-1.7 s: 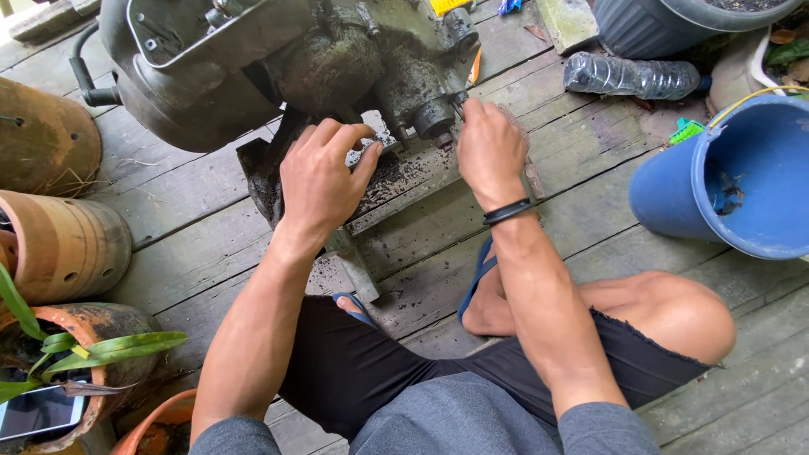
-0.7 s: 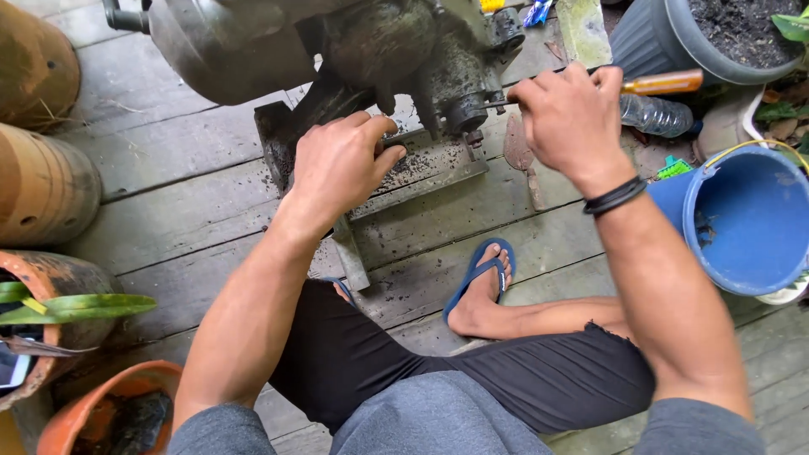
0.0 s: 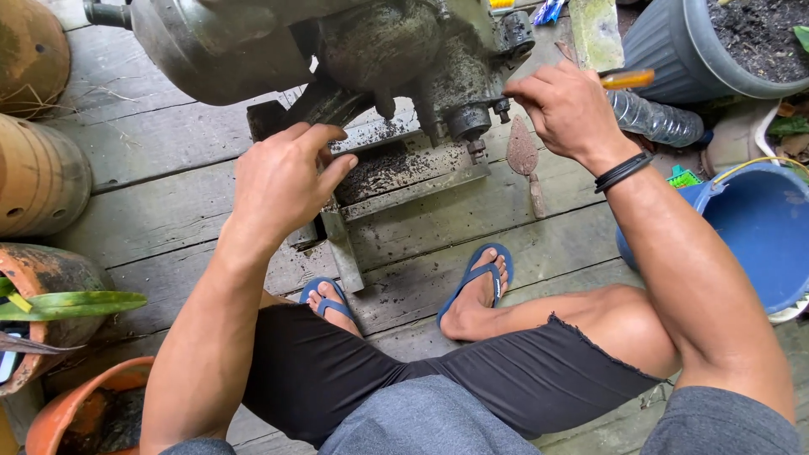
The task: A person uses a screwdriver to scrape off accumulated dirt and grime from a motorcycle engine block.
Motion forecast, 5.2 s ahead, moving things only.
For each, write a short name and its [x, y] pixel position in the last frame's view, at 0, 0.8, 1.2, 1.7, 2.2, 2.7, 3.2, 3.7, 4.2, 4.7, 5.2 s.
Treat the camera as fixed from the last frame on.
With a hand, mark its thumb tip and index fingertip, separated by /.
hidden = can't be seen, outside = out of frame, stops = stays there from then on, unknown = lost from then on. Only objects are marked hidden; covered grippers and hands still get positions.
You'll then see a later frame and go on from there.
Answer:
orange-handled screwdriver: [609, 82] [621, 46] [615, 78] [613, 37] [611, 39] [605, 58] [612, 72] [613, 88] [608, 117] [605, 75] [592, 123]
left hand: [347, 157]/[335, 136] [361, 162]/[351, 139] [363, 162]/[355, 139] [366, 166]/[356, 142] [367, 169]/[354, 143] [369, 169]/[357, 144] [369, 170]/[358, 143] [369, 174]/[366, 149] [368, 173]/[365, 149] [373, 169]/[362, 144] [377, 172]/[371, 146]
right hand: [523, 96]/[509, 91] [527, 79]/[520, 79] [524, 104]/[510, 95] [513, 81]/[516, 86] [517, 88]/[513, 86] [515, 102]/[502, 98] [521, 109]/[501, 101] [515, 110]/[510, 111] [514, 118]/[505, 114] [507, 99]/[513, 101] [501, 111]/[502, 118]

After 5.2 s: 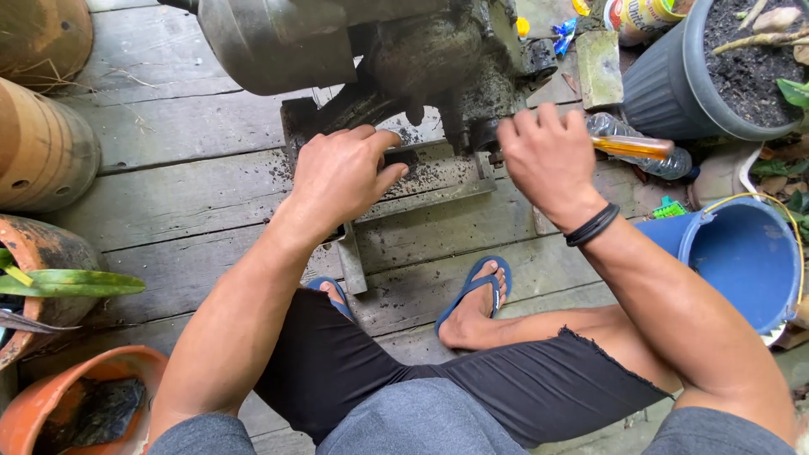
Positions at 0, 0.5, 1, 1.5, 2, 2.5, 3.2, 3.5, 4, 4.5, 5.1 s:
orange-handled screwdriver: [599, 143] [585, 196] [577, 222] [565, 233] [570, 239] [563, 228] [564, 223] [563, 219] [574, 203] [575, 187] [597, 112]
left hand: [398, 170]/[393, 145] [406, 171]/[403, 147] [409, 170]/[408, 147] [414, 172]/[414, 148] [414, 172]/[412, 149] [414, 172]/[411, 149] [413, 171]/[412, 150] [412, 172]/[411, 149] [413, 172]/[410, 149] [413, 170]/[408, 146] [407, 168]/[397, 140]
right hand: [517, 125]/[516, 132] [511, 144]/[503, 140] [502, 153]/[497, 145] [501, 155]/[491, 150] [506, 156]/[494, 150] [506, 151]/[495, 144] [504, 149]/[493, 144] [502, 145]/[491, 143] [509, 137]/[501, 130] [500, 136]/[489, 127] [507, 111]/[497, 107]

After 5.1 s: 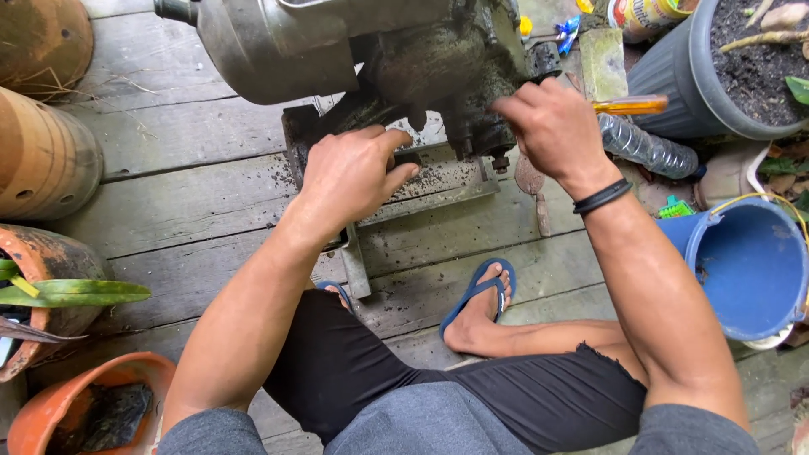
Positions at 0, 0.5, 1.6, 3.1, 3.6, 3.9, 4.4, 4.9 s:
orange-handled screwdriver: [602, 107] [600, 137] [595, 102] [595, 139] [610, 148] [598, 151] [594, 135] [596, 134]
left hand: [409, 168]/[399, 140] [400, 165]/[397, 142] [394, 160]/[383, 136] [393, 162]/[388, 143] [384, 161]/[391, 141] [393, 162]/[391, 141] stops
right hand: [510, 107]/[499, 104] [516, 112]/[508, 104] [509, 99]/[500, 94] [507, 116]/[498, 113] [540, 100]/[530, 89] [535, 106]/[527, 94] [527, 103]/[521, 93] [520, 98]/[510, 94]

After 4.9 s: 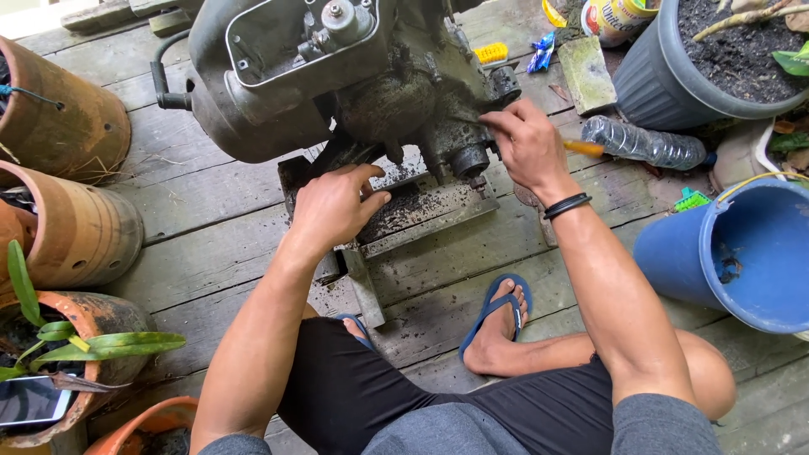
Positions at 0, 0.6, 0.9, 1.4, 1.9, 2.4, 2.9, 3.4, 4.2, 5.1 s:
orange-handled screwdriver: [570, 145] [568, 137] [555, 138] [561, 132] [577, 142] [574, 183] [569, 200] [429, 237] [417, 228] [476, 251]
left hand: [381, 197]/[378, 179] [372, 195]/[377, 176] [377, 197]/[377, 176] [368, 196]/[374, 176] [369, 196]/[370, 176] [374, 195]/[373, 174] [372, 198]/[374, 182] [383, 243]/[382, 221] [363, 228]/[360, 202] [367, 228]/[365, 203]
right hand: [493, 123]/[483, 120] [487, 107]/[480, 104] [473, 105]/[469, 105] [478, 109]/[477, 108] [493, 119]/[488, 116] [495, 141]/[487, 130] [493, 164]/[487, 154] [435, 204]/[435, 201] [437, 200]/[436, 194] [471, 206]/[470, 202]

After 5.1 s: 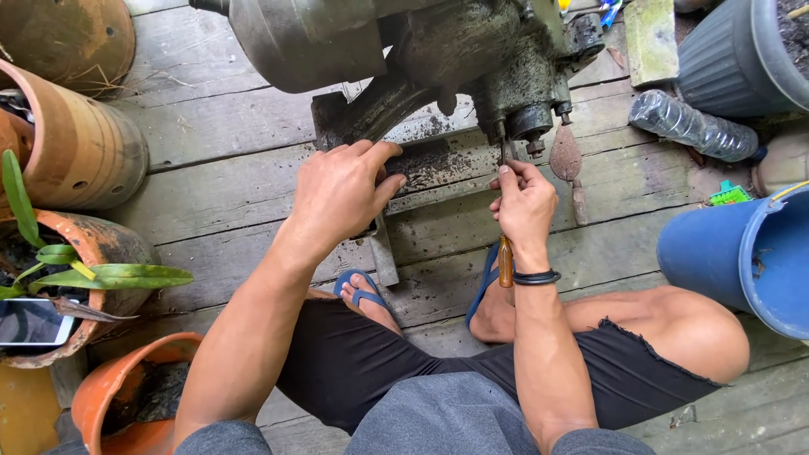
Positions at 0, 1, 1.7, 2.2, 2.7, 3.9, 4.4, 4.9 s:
orange-handled screwdriver: [504, 221] [499, 220] [484, 221] [480, 219] [466, 216] [478, 223] [534, 121] [510, 115]
left hand: [395, 180]/[394, 151] [397, 180]/[396, 152] [400, 179]/[395, 152] [397, 179]/[398, 153] [391, 182]/[390, 154] [400, 177]/[402, 154] [461, 130]/[459, 120] [467, 127]/[465, 121]
right hand: [506, 170]/[504, 166] [505, 164]/[502, 157] [488, 168]/[485, 162] [479, 168]/[477, 163] [487, 164]/[483, 160] [501, 169]/[502, 168] [515, 131]/[513, 108] [503, 125]/[494, 114]

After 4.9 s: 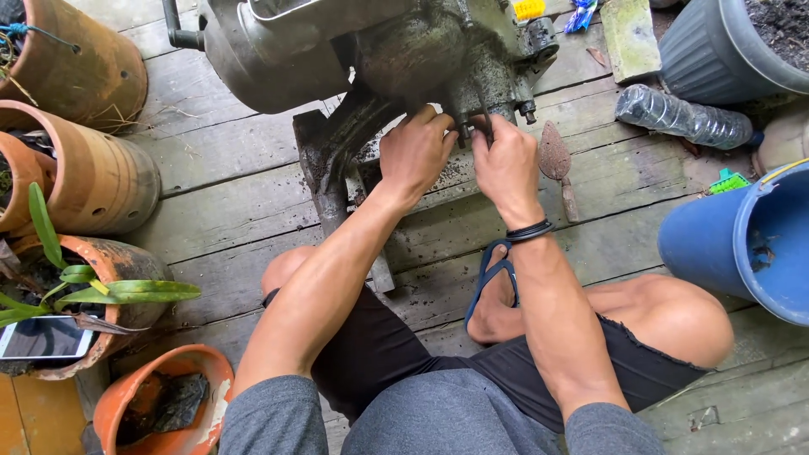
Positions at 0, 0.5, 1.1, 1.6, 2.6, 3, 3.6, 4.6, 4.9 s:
orange-handled screwdriver: [488, 123] [494, 129] [488, 154] [478, 223] [467, 216] [471, 207] [452, 213] [443, 194] [446, 200]
left hand: [451, 136]/[449, 131] [449, 131]/[450, 128] [422, 157]/[414, 158] [388, 186]/[382, 168] [400, 185]/[395, 169] stops
right hand: [481, 132]/[473, 123] [478, 136]/[476, 130] [480, 160]/[463, 164] [474, 165]/[468, 158] [469, 161]/[456, 157] [476, 150]/[462, 146] [458, 161]/[448, 157] [454, 133]/[446, 127] [454, 141]/[447, 136]

